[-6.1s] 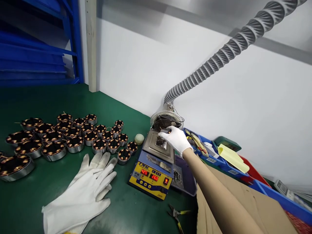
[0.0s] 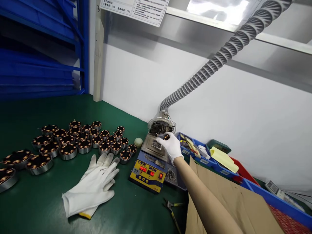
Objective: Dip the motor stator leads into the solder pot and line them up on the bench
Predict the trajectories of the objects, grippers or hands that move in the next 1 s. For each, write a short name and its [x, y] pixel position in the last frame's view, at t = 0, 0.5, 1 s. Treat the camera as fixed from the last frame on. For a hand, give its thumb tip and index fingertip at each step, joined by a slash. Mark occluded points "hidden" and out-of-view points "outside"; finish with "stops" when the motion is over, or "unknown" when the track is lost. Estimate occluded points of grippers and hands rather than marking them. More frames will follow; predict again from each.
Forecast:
copper-wound motor stator: [166, 137] [179, 128] [202, 157]
right hand: [157, 137]/[162, 134] [171, 123]/[175, 124] [218, 166]/[206, 145]

